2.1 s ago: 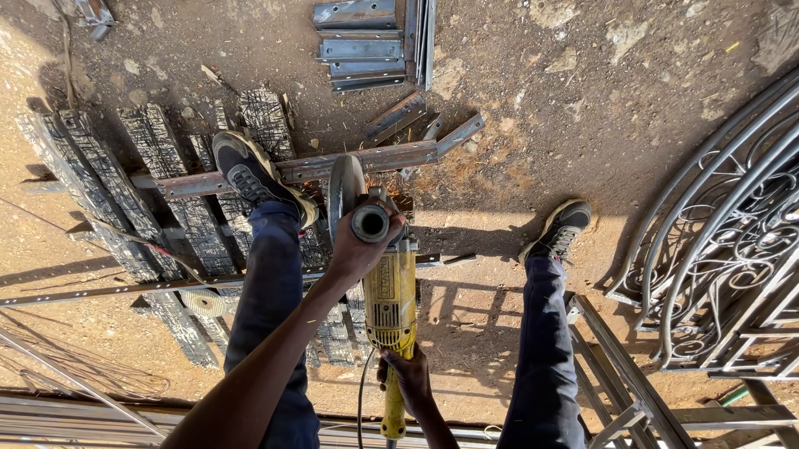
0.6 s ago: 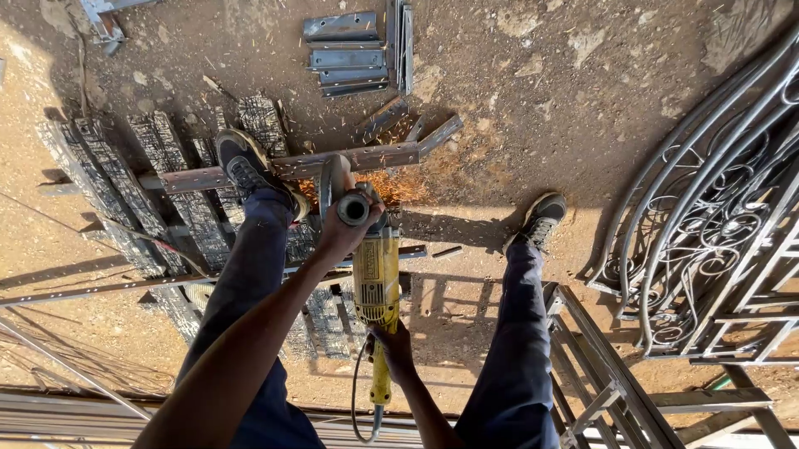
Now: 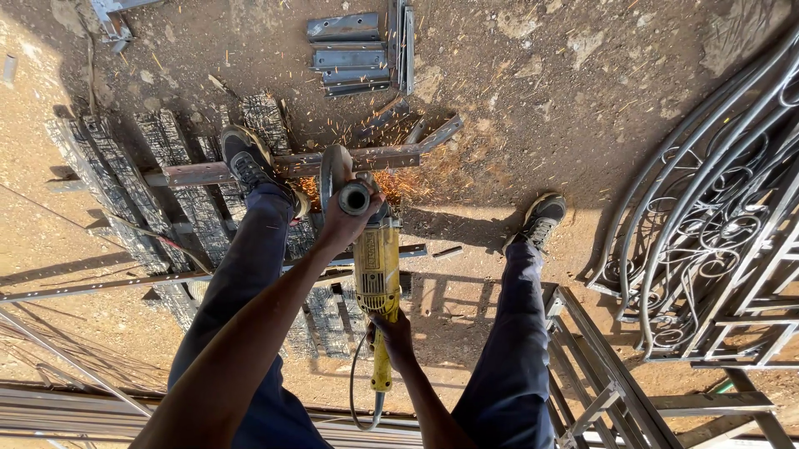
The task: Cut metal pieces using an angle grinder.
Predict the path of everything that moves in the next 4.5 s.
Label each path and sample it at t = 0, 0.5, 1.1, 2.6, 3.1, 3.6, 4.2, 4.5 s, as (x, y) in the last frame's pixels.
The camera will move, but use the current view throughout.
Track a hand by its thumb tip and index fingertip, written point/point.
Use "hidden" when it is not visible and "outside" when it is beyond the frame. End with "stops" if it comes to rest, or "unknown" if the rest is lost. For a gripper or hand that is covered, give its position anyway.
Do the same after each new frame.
yellow angle grinder: (376, 258) (376, 261) (378, 259) (377, 255) (376, 254) (374, 257) (371, 245) (373, 276)
left hand: (382, 203)/(376, 190) (382, 205)/(376, 193) (380, 201)/(374, 189) (378, 199)/(374, 187) (375, 200)/(369, 190) (379, 197)/(367, 195) (370, 185)/(362, 182) (367, 221)/(359, 217)
right hand: (369, 315)/(372, 314) (368, 318)/(371, 316) (370, 315)/(374, 312) (373, 310)/(376, 308) (372, 310)/(376, 307) (368, 308)/(378, 308) (362, 300)/(370, 298) (365, 327)/(372, 319)

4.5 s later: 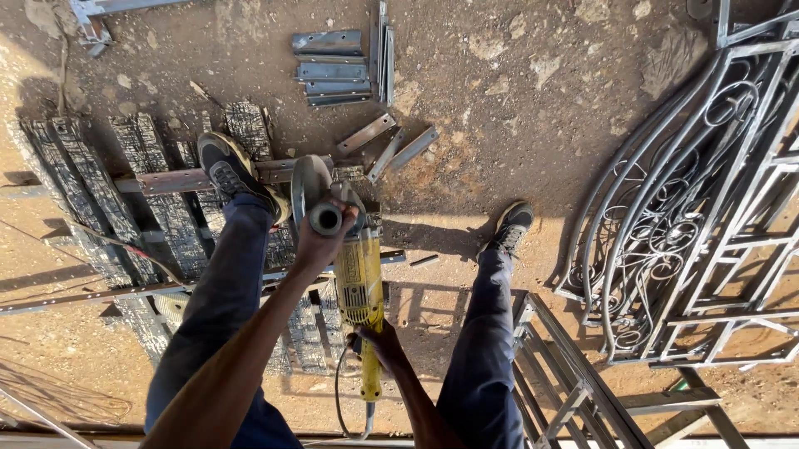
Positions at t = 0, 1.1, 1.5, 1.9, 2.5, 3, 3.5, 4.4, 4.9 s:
yellow angle grinder: (357, 271) (175, 224) (255, 197) (362, 259) (367, 269) (369, 262) (372, 262) (379, 258) (382, 262)
rusty drilled angle iron bar: (256, 175) (316, 168) (321, 161) stops
left hand: (353, 214)/(345, 210) (187, 232)/(181, 252) (270, 183)/(254, 201) (366, 203)/(352, 200) (375, 215)/(367, 206) (378, 212)/(370, 204) (383, 212)/(377, 202) (384, 205)/(376, 196) (384, 204)/(377, 194)
right hand: (348, 324)/(354, 318) (387, 163)/(371, 147) (348, 234)/(351, 230) (381, 333)/(354, 336) (357, 338)/(361, 336) (359, 330)/(361, 330) (365, 328)/(367, 330) (374, 321)/(374, 321) (382, 320)/(382, 320)

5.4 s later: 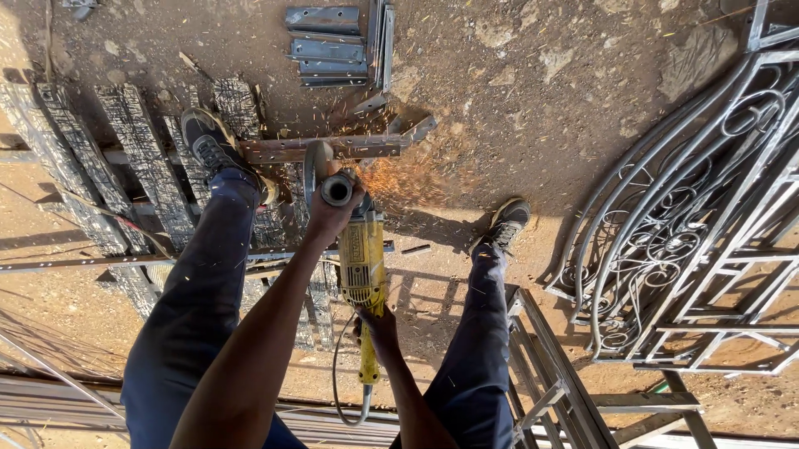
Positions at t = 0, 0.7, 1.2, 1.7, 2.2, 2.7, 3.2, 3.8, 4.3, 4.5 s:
yellow angle grinder: (360, 251) (358, 250) (357, 246) (354, 245) (356, 243) (358, 241) (352, 242) (351, 248) (351, 245) (346, 261)
left hand: (373, 191)/(361, 185) (365, 190)/(359, 179) (362, 189)/(355, 176) (362, 191)/(356, 178) (365, 189)/(356, 179) (359, 187)/(352, 178) (364, 187)/(355, 174) (357, 190)/(350, 180) (359, 184)/(352, 173) (354, 205)/(345, 201)
right hand: (353, 306)/(360, 306) (351, 304)/(352, 303) (348, 300)/(350, 299) (348, 302)/(349, 301) (346, 297)/(351, 298) (344, 301)/(347, 300) (341, 298)/(345, 298) (340, 301)/(342, 301) (341, 297)/(342, 297) (337, 309)/(341, 304)

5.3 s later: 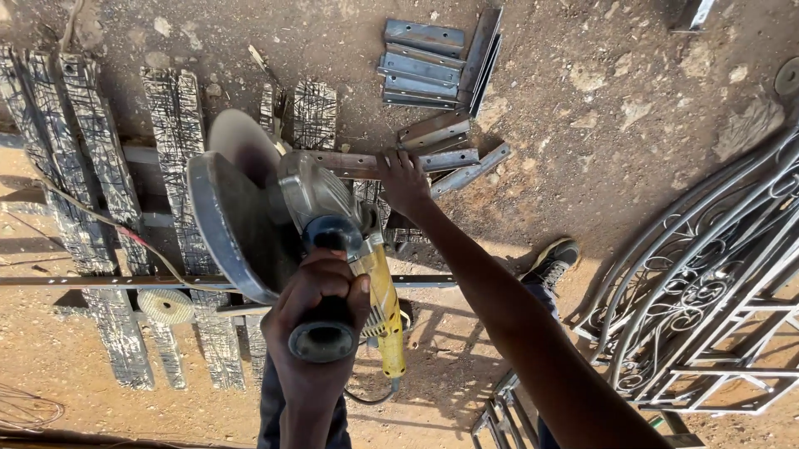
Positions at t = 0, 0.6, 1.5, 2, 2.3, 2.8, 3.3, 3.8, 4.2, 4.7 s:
yellow angle grinder: (356, 249) (367, 246) (409, 262) (386, 291) (385, 283) (384, 279) (383, 273) (381, 265) (385, 262) (389, 258)
rusty drilled angle iron bar: (343, 163) (365, 163) (388, 143) stops
left hand: (364, 276)/(348, 302) (354, 275)/(334, 304) (426, 198)/(411, 207) (405, 219)/(400, 208) (405, 213)/(401, 202) (404, 213)/(399, 205) (400, 205)/(397, 198) (395, 197)/(392, 188) (400, 191)/(395, 183) (397, 189)/(390, 183)
right hand: (381, 187)/(383, 151) (423, 178)/(421, 149) (436, 327)/(372, 341) (395, 356)/(373, 366) (377, 351)/(370, 353) (380, 347)/(365, 354) (377, 340)/(365, 342) (377, 330)/(365, 337) (382, 325)/(373, 331) (388, 322)/(379, 327)

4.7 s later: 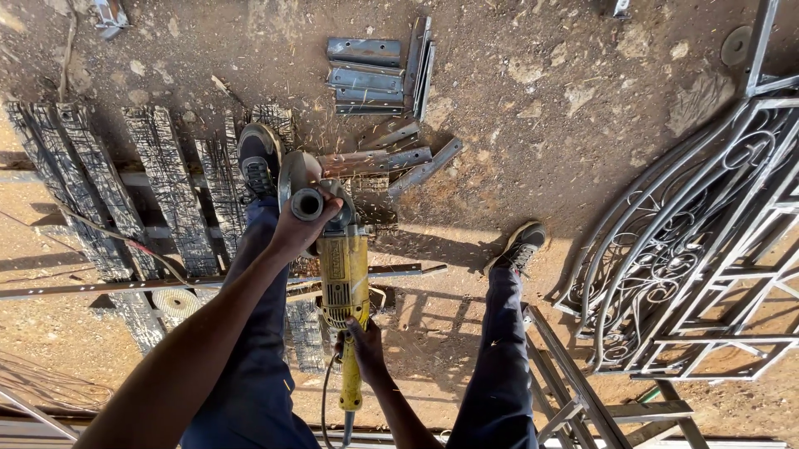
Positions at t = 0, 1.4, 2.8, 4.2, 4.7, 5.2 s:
yellow angle grinder: (342, 266) (347, 267) (339, 262) (339, 257) (351, 289) (341, 304)
left hand: (340, 208)/(332, 203) (348, 211)/(342, 203) (339, 207)/(334, 198) (336, 195)/(330, 189) (339, 244)/(326, 251) (282, 291)/(279, 303)
right hand: (347, 320)/(344, 324) (354, 316)/(350, 320) (346, 314)/(342, 317) (344, 310)/(338, 313) (371, 343)/(361, 333) (411, 321)/(396, 327)

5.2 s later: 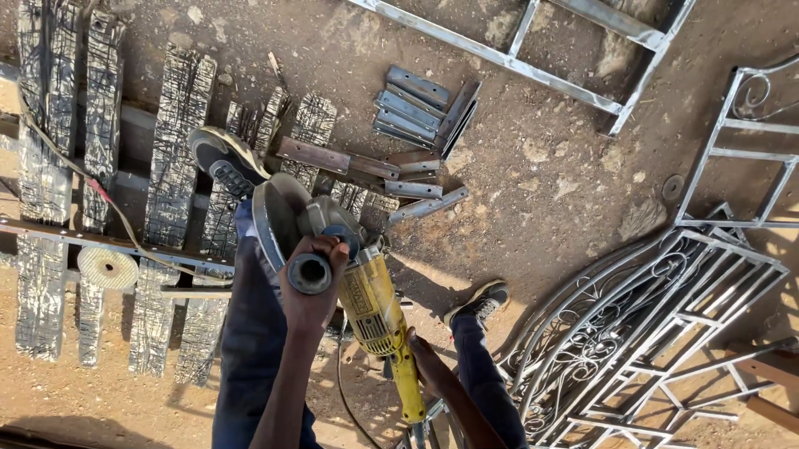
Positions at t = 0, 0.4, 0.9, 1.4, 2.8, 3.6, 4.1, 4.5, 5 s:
yellow angle grinder: (363, 289) (233, 159) (252, 150) (315, 179) (321, 190) (383, 231) (392, 241) (385, 233) (390, 232)
rusty drilled angle iron bar: (313, 155) (335, 161) (343, 170) (419, 199) (377, 159) (490, 214) (496, 196) (500, 189) (499, 196)
short drilled angle iron piece: (373, 167) (373, 167) (373, 167) (373, 167) (391, 159) (490, 221) (488, 199) stops
left hand: (348, 247)/(337, 260) (286, 167)/(265, 187) (265, 139)/(244, 157) (343, 187)/(319, 198) (333, 209)/(316, 220) (365, 243)/(352, 246) (380, 255)/(368, 261) (376, 250)/(365, 257) (382, 248)/(370, 254)
right hand: (410, 330)/(385, 336) (340, 200)/(341, 174) (349, 194)/(342, 173) (415, 194)/(416, 194) (372, 170)/(366, 155) (486, 215)/(493, 211) (488, 205)/(504, 193) (501, 191)/(503, 178) (489, 216)/(492, 199)

